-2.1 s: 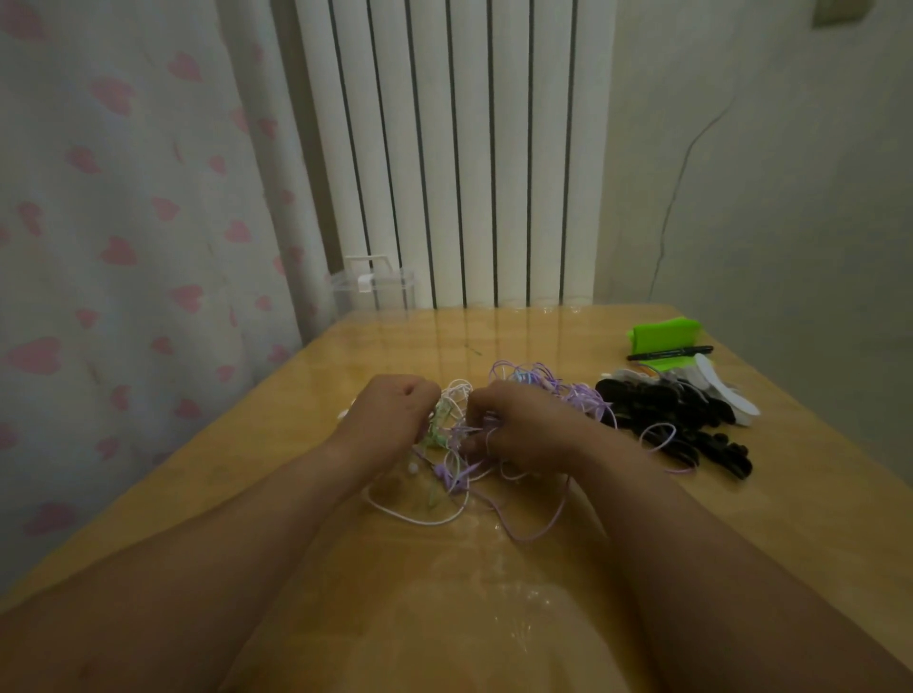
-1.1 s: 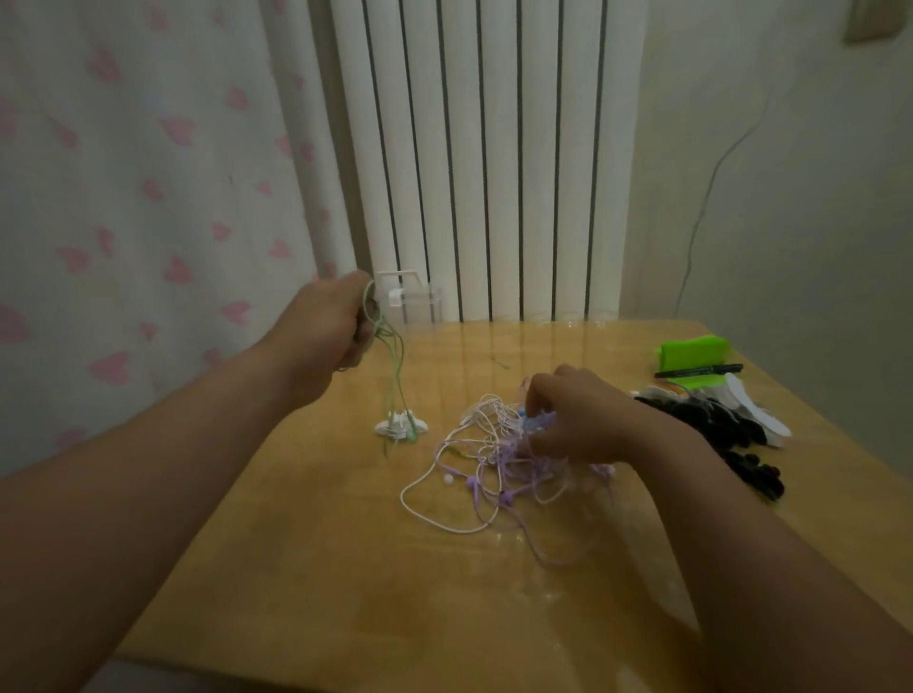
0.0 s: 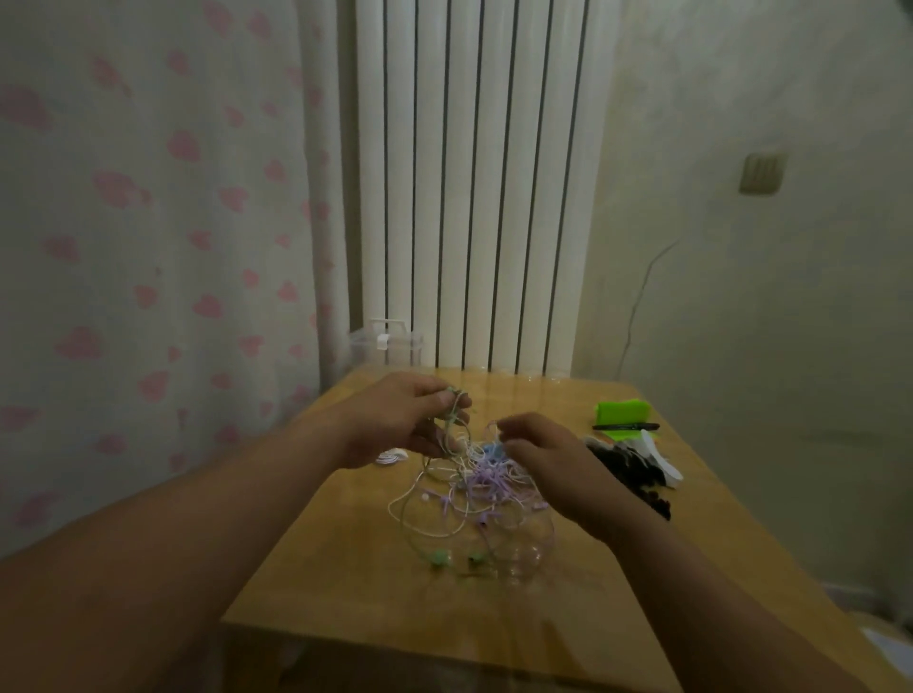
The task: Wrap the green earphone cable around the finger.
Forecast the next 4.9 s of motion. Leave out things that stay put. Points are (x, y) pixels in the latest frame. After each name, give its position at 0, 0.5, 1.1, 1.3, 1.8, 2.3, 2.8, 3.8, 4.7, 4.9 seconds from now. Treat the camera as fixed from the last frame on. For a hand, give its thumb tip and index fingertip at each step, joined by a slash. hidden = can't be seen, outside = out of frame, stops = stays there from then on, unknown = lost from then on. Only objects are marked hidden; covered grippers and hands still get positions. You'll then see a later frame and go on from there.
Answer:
green earphones: (451, 429) (456, 430) (450, 363) (454, 371) (471, 396) (575, 495) (526, 467) (497, 414) (495, 464) (483, 434)
left hand: (450, 397)/(465, 409) (479, 392)/(476, 419) (370, 323)/(350, 340) (360, 317)/(345, 330) (384, 359)/(382, 381) (460, 404)/(455, 394) (503, 429)/(496, 435) (508, 430)/(513, 457) (502, 446)/(518, 448) (485, 419)/(499, 405)
right hand: (507, 440)/(497, 421) (471, 410)/(461, 384) (559, 411)/(546, 415) (570, 426)/(559, 437) (606, 417)/(598, 443) (536, 427)/(515, 438) (512, 448)/(509, 462) (506, 423)/(497, 391) (517, 414)/(516, 435) (511, 421)/(502, 434)

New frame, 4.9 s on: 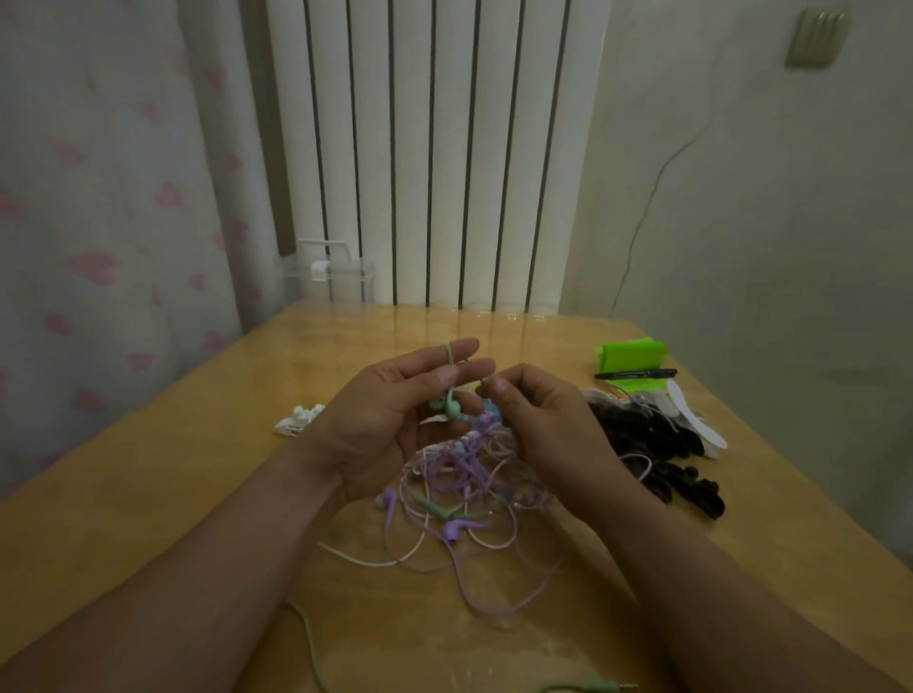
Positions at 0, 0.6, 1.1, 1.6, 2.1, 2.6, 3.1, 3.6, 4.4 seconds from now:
green earphones: (451, 397) (457, 373) (485, 403) (462, 351) (468, 377) (480, 400) (451, 359) (469, 387) (442, 353)
left hand: (454, 375)/(477, 351) (450, 387)/(463, 338) (461, 419)/(505, 393) (465, 377)/(493, 341) (453, 379)/(482, 348) (461, 417)/(468, 444) (452, 369)/(476, 344) (458, 402)/(483, 378) (442, 365)/(461, 339)
right hand: (495, 377)/(481, 396) (469, 407)/(465, 417) (501, 381)/(492, 376) (496, 379)/(479, 385) (473, 407)/(469, 425) (495, 388)/(493, 376) (476, 384)/(461, 403) (477, 405)/(479, 417) (457, 410)/(445, 425)

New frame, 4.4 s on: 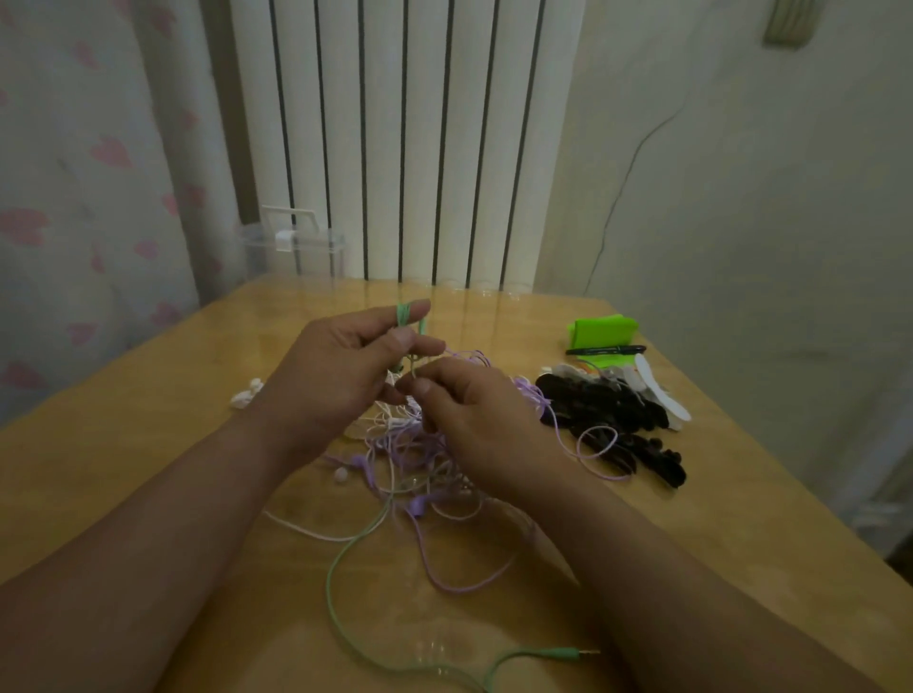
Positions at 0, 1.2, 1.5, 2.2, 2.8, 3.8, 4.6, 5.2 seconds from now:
green earphones: (405, 320) (412, 321) (444, 356) (414, 333) (429, 330) (410, 318) (408, 313) (447, 374)
left hand: (405, 332)/(425, 306) (407, 338)/(425, 308) (433, 370)/(444, 386) (412, 334)/(441, 312) (416, 351)/(442, 312) (407, 334)/(422, 298) (407, 322)/(448, 302) (443, 387)/(460, 404)
right hand: (420, 379)/(408, 395) (424, 379)/(417, 403) (474, 362)/(460, 357) (433, 364)/(407, 360) (449, 356)/(443, 366) (423, 370)/(413, 389) (449, 350)/(429, 368) (472, 354)/(456, 346)

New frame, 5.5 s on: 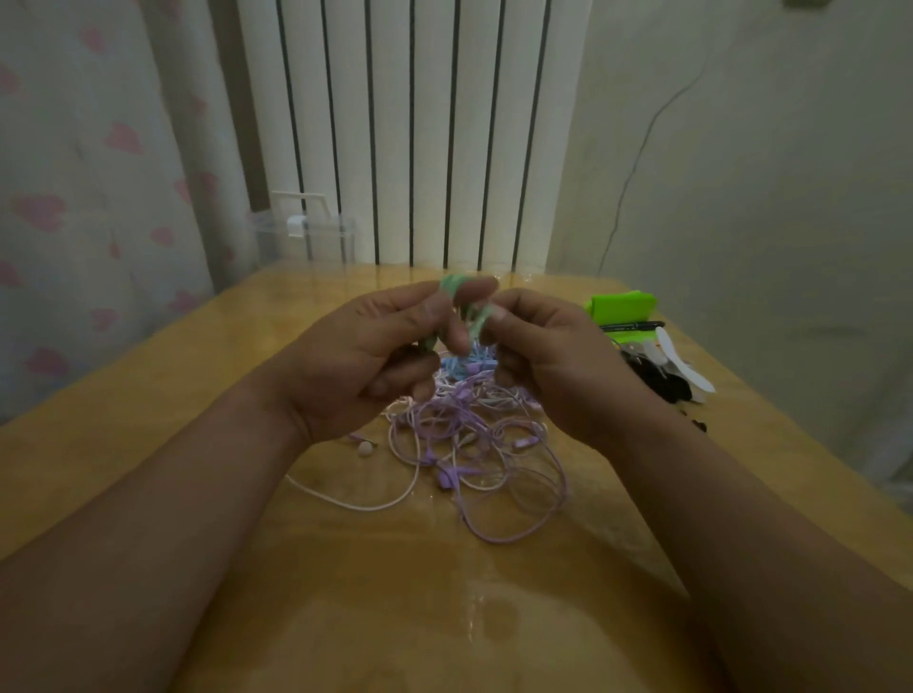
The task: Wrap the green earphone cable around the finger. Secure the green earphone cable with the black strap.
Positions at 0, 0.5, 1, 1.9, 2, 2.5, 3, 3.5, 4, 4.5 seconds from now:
green earphones: (452, 297) (469, 309) (457, 328) (529, 337) (503, 335) (437, 326) (459, 342) (494, 331) (526, 343) (477, 334)
black strap: (695, 435) (695, 435) (695, 435) (732, 416) (695, 344) (470, 357) (482, 361) (507, 348) (541, 317) (510, 338)
left hand: (444, 304)/(487, 310) (463, 330)/(482, 296) (455, 333)/(449, 357) (520, 317)/(538, 335) (493, 310)/(506, 328) (427, 312)/(437, 329) (449, 329)/(450, 358) (490, 332)/(482, 370) (560, 363)/(515, 370) (484, 335)/(477, 370)
right hand: (489, 316)/(470, 324) (458, 345)/(453, 326) (521, 316)/(488, 312) (699, 394)/(696, 394) (662, 348)/(659, 346) (482, 354)/(486, 349) (482, 344)/(490, 342) (522, 296)/(508, 313) (544, 297)/(522, 317) (520, 336)/(493, 343)

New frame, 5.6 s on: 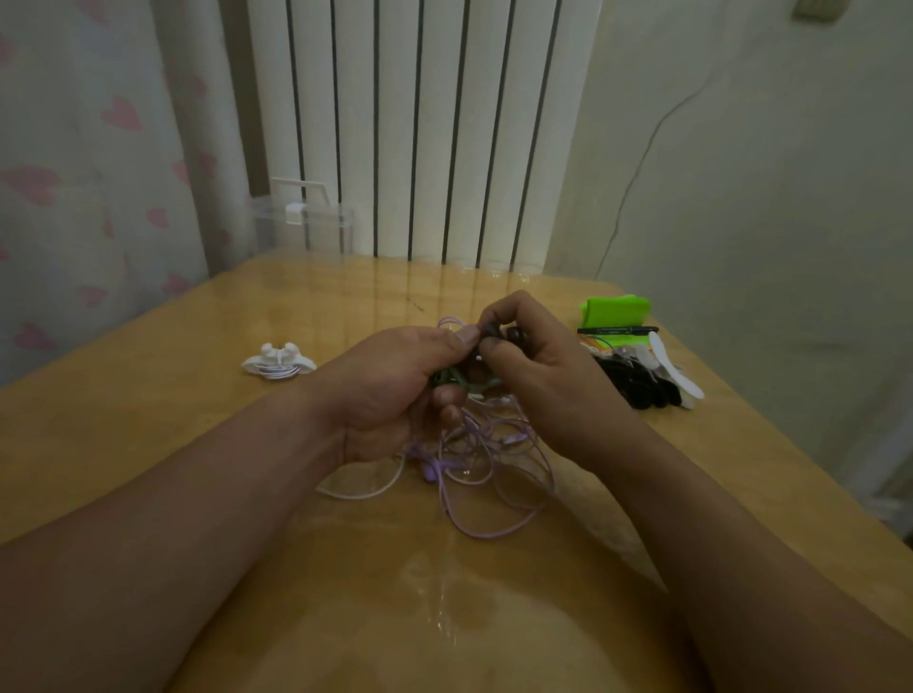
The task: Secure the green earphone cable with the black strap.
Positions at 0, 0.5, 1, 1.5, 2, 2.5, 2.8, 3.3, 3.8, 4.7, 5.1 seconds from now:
green earphones: (465, 377) (456, 374) (454, 366) (452, 367) (450, 339) (442, 362) (447, 369) (445, 350) (435, 336) (440, 347) (460, 376)
black strap: (499, 339) (479, 351) (486, 342) (486, 341) (486, 340) (477, 348) (479, 340) (467, 334) (444, 306) (449, 324) (468, 367)
left hand: (477, 333)/(494, 359) (475, 327)/(474, 351) (472, 343)/(483, 355) (460, 338)/(479, 349) (466, 330)/(459, 341) (453, 337)/(463, 351) (451, 338)/(480, 356) (451, 312)/(490, 337) (427, 295)/(469, 322) (447, 296)/(458, 327) (462, 319)/(469, 357)
right hand: (484, 338)/(480, 338) (481, 341)/(481, 343) (481, 348)/(487, 348) (473, 340)/(485, 339) (474, 348)/(487, 346) (462, 347)/(473, 344) (463, 349)/(470, 336) (479, 338)/(484, 312) (505, 313)/(509, 329) (465, 345)/(458, 340) (478, 336)/(476, 337)

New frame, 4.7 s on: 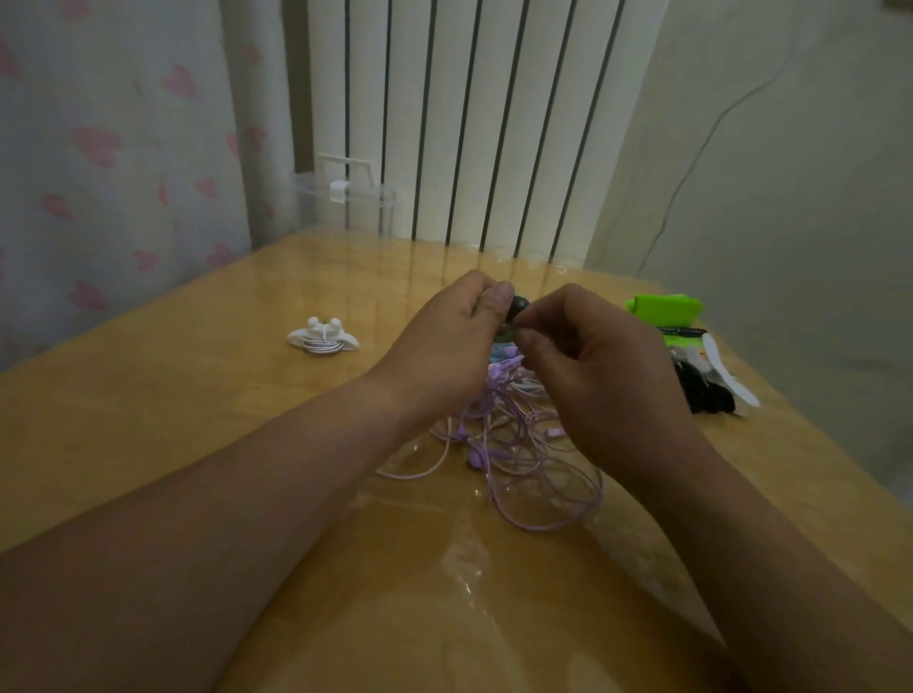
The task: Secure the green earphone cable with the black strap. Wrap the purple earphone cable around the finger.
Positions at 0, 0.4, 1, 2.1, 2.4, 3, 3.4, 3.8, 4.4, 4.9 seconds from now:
green earphones: (505, 330) (524, 362) (532, 344) (383, 288) (317, 348) (344, 329) (307, 318) stops
black strap: (516, 307) (533, 354) (548, 342) (402, 278) (326, 341) (341, 326) (310, 315) stops
purple earphones: (511, 421) (511, 421) (511, 421) (511, 421) (511, 421) (511, 421) (511, 421) (521, 341) (510, 324) (487, 323)
left hand: (506, 280)/(514, 313) (520, 305)/(523, 345) (525, 348)/(541, 345) (381, 279)/(395, 279) (315, 336)/(316, 329) (343, 337)/(355, 311) (436, 339)/(472, 266) (523, 263)/(524, 293) (494, 186)/(533, 187) (449, 215)/(472, 226)
right hand: (522, 332)/(516, 326) (536, 323)/(534, 324) (558, 316)/(542, 312) (550, 272)/(541, 287) (532, 262)/(520, 271) (571, 288)/(561, 297) (567, 292)/(558, 301) (602, 274)/(578, 286) (501, 303)/(493, 278) (490, 289)/(489, 311)

